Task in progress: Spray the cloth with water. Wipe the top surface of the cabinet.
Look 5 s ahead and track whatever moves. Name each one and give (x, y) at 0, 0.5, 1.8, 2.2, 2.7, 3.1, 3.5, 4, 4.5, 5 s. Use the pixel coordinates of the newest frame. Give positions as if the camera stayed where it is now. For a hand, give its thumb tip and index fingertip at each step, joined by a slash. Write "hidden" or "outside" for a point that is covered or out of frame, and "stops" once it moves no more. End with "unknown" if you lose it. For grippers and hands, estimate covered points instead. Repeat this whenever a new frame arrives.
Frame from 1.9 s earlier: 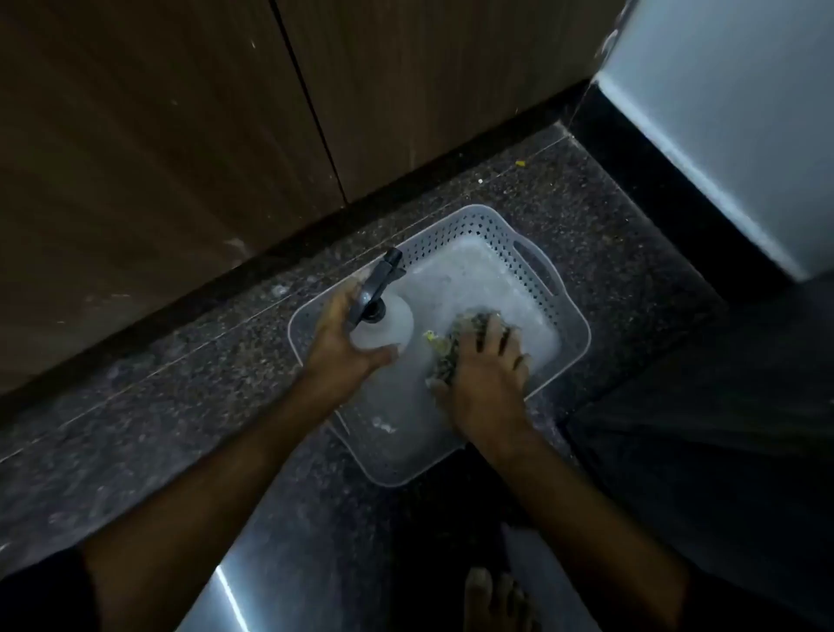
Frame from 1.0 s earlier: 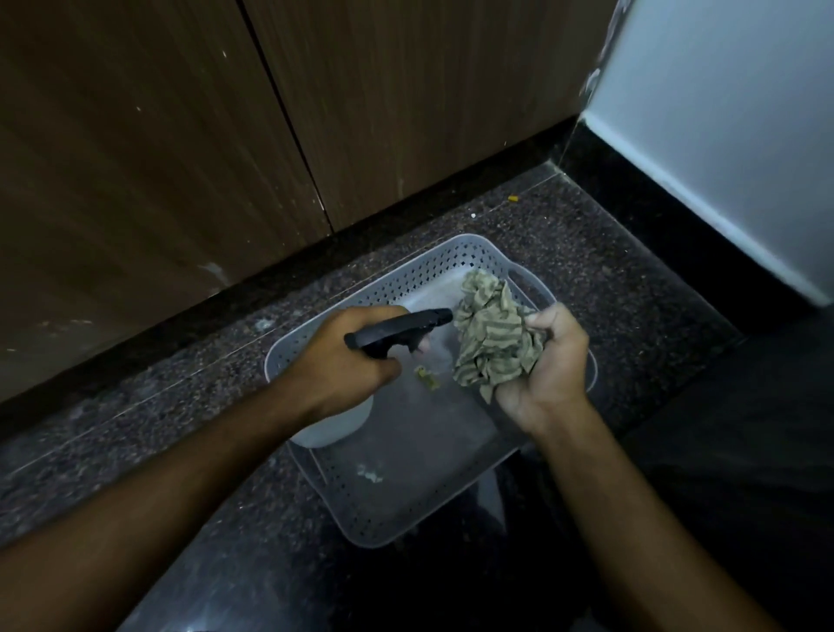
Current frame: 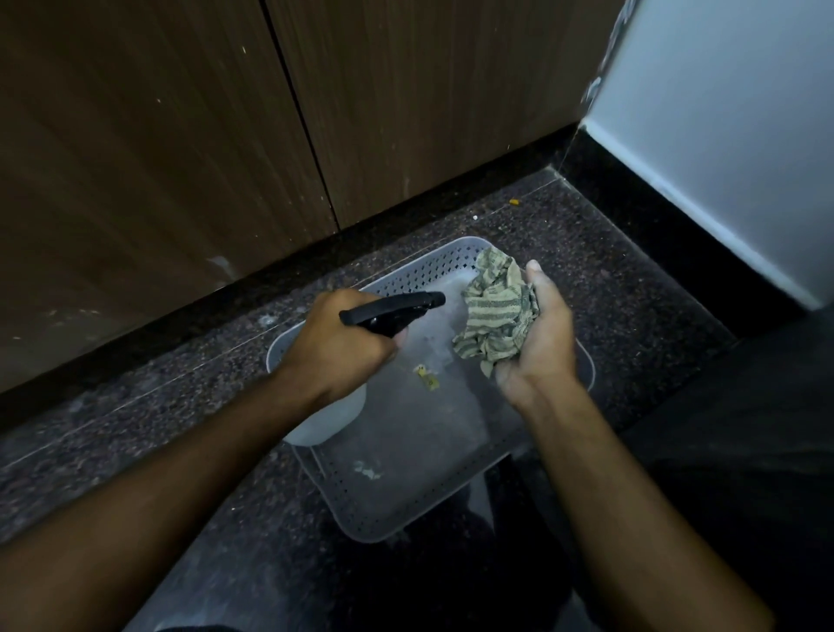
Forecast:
white spray bottle with black trigger: (345, 371) (347, 383) (352, 392) (372, 366) stops
green striped cloth: (495, 311) (498, 315) (496, 321) (486, 322) (476, 302) (703, 180) hidden hidden hidden hidden
left hand: (402, 341)/(396, 347) (393, 360)/(410, 363) (406, 369)/(412, 374) (400, 348)/(417, 324) (336, 359)/(342, 285) unknown
right hand: (525, 264)/(482, 270) (527, 267)/(486, 276) (524, 275)/(483, 279) (513, 276)/(472, 280) (489, 258)/(475, 262) (719, 136)/(735, 82) unknown

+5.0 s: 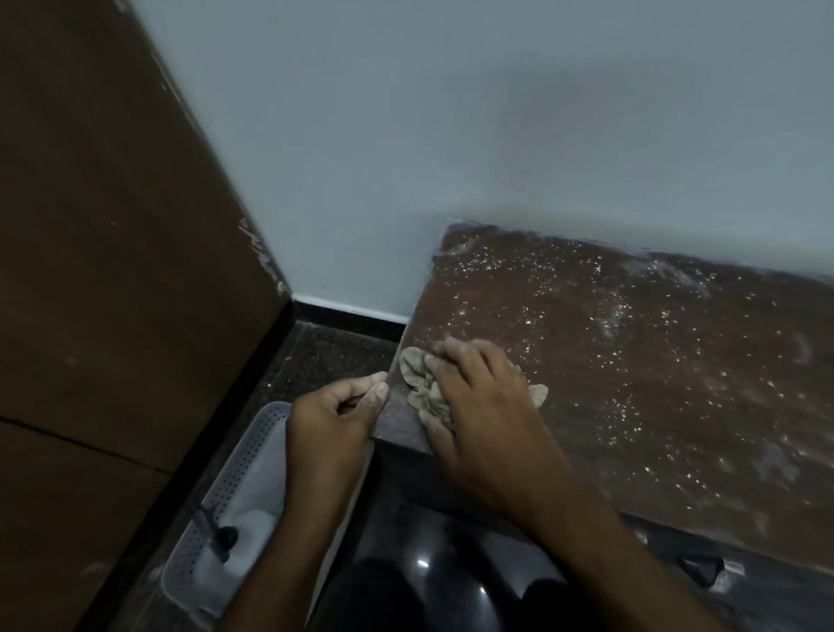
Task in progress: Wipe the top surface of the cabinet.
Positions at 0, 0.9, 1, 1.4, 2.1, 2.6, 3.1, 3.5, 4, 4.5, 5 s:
green striped cloth: (437, 386) (395, 423) (407, 426) (470, 427) (531, 450) (570, 428) (599, 419) (634, 397) (572, 433) (423, 407) (432, 409)
left hand: (383, 391)/(386, 375) (343, 400)/(350, 378) (352, 402)/(360, 382) (415, 417)/(430, 393) (487, 418)/(500, 399) (524, 431)/(530, 410) (555, 432)/(556, 404) (567, 441)/(570, 411) (479, 431)/(487, 406) (349, 402)/(357, 374) (372, 403)/(376, 377)
right hand: (424, 422)/(432, 358) (371, 455)/(364, 402) (402, 456)/(388, 403) (464, 448)/(458, 394) (514, 475)/(504, 418) (557, 436)/(556, 389) (586, 433)/(592, 385) (620, 405)/(630, 360) (558, 457)/(557, 406) (357, 424)/(360, 399) (385, 427)/(386, 379)

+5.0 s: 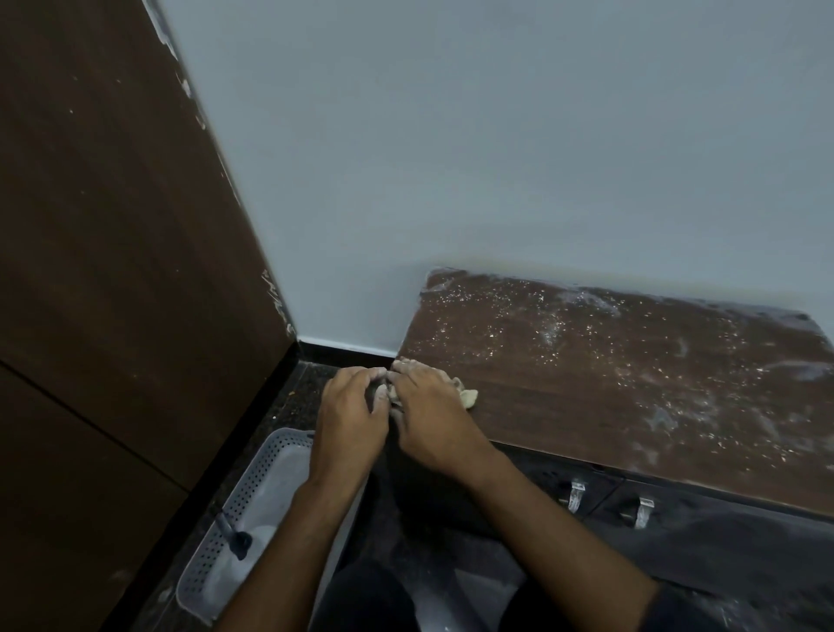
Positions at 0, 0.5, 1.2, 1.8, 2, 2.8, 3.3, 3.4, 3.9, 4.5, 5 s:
green striped cloth: (424, 392) (464, 385) (420, 375) (403, 365) (406, 395) (415, 368) (405, 381) (405, 393) (492, 389) (552, 364) (548, 364)
left hand: (380, 388)/(382, 372) (392, 375)/(394, 358) (384, 363)/(386, 347) (372, 365)/(373, 350) (370, 362)/(372, 348) (370, 372)/(374, 357) (367, 375)/(371, 360) (370, 374)/(375, 359) (462, 375)/(465, 356) (481, 376)/(485, 361) (479, 370)/(484, 354)
right hand: (391, 403)/(389, 374) (461, 400)/(454, 363) (420, 388)/(415, 353) (394, 366)/(393, 336) (383, 416)/(377, 376) (408, 375)/(406, 340) (387, 392)/(386, 361) (394, 406)/(388, 372) (485, 404)/(484, 378) (548, 374)/(548, 345) (533, 371)/(540, 343)

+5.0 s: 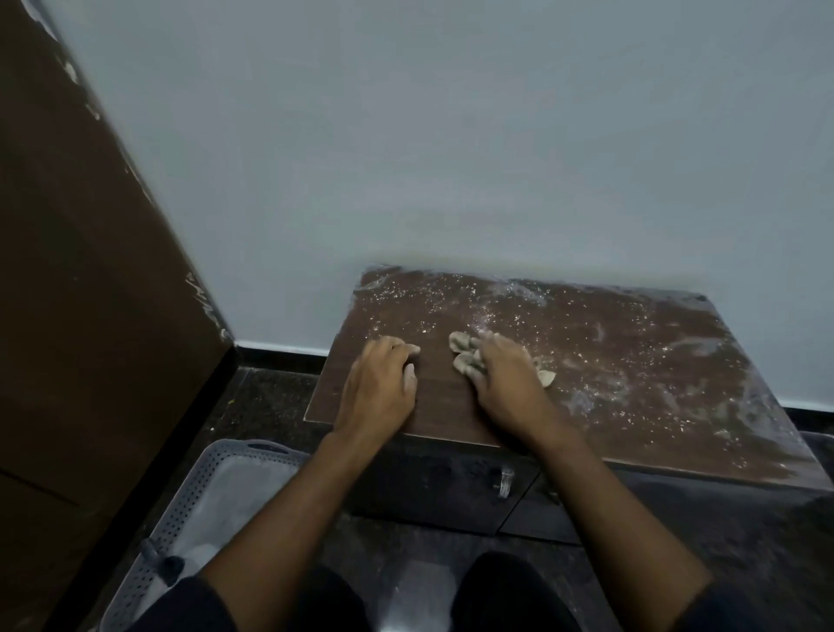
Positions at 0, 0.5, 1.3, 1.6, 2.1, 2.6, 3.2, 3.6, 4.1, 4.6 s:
green striped cloth: (477, 356) (453, 348) (490, 380) (524, 396) (497, 402) (403, 342) (366, 328) (374, 333) (352, 309) (366, 387)
left hand: (409, 366)/(414, 350) (410, 363)/(415, 350) (463, 376)/(467, 364) (470, 387)/(478, 371) (462, 382)/(468, 368) (374, 325)/(372, 326) (341, 327)/(337, 328) (327, 337)/(326, 333) (321, 328)/(320, 322) (344, 337)/(351, 329)
right hand: (463, 364)/(469, 336) (447, 359)/(451, 333) (480, 388)/(483, 354) (520, 407)/(520, 371) (490, 414)/(488, 376) (395, 349)/(395, 320) (348, 332)/(350, 306) (372, 340)/(369, 311) (343, 316)/(342, 298) (347, 406)/(340, 370)

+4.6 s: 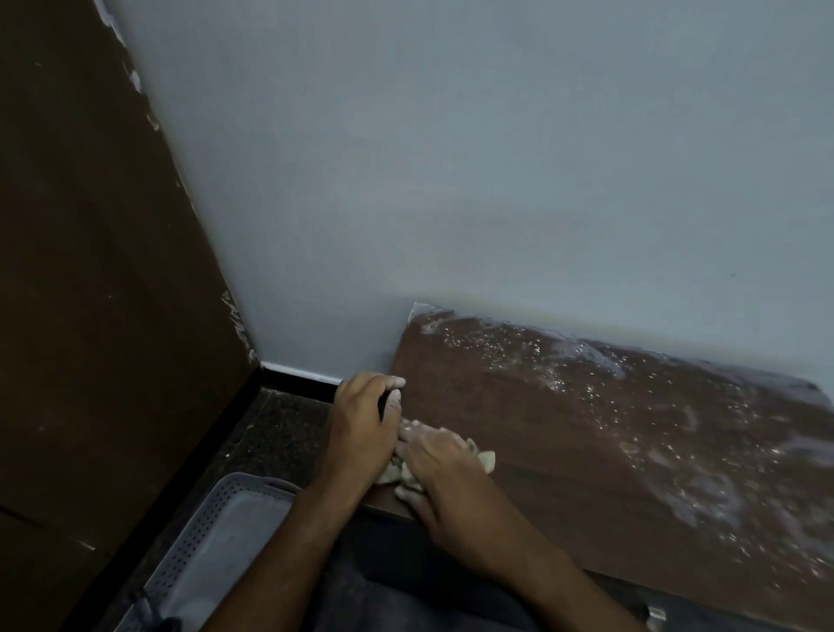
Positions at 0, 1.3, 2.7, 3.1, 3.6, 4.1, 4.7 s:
green striped cloth: (417, 465) (564, 389) (514, 349) (481, 343) (432, 315) (426, 351) (423, 314)
left hand: (392, 395)/(400, 386) (546, 376)/(549, 363) (482, 351)/(489, 332) (455, 340)/(458, 329) (406, 328)/(404, 316) (399, 340)/(408, 330) (379, 345)/(388, 332)
right hand: (394, 489)/(387, 438) (545, 403)/(551, 367) (526, 369)/(518, 342) (485, 357)/(484, 325) (421, 322)/(430, 302) (426, 368)/(420, 337) (422, 324)/(423, 301)

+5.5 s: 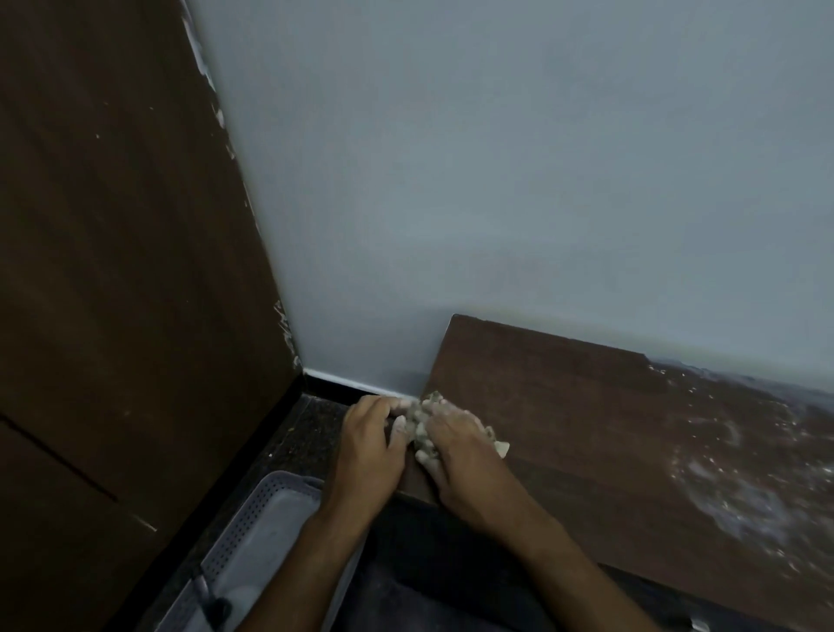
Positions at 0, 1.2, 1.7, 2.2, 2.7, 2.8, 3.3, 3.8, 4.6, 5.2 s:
green striped cloth: (434, 429) (501, 391) (492, 383) (483, 352) (568, 365) (580, 362) (543, 394) (549, 427) (664, 498) (729, 508)
left hand: (399, 421)/(404, 407) (455, 405)/(465, 397) (469, 379)/(474, 372) (470, 356)/(471, 346) (558, 370)/(558, 357) (568, 373)/(566, 358) (521, 377)/(518, 371) (526, 439)/(531, 426) (638, 500)/(654, 490) (701, 508)/(709, 495)
right hand: (418, 450)/(415, 405) (505, 404)/(498, 379) (479, 394)/(472, 361) (474, 360)/(464, 343) (557, 377)/(562, 348) (575, 373)/(581, 344) (519, 403)/(502, 380) (542, 447)/(540, 405) (669, 519)/(665, 462) (729, 526)/(725, 481)

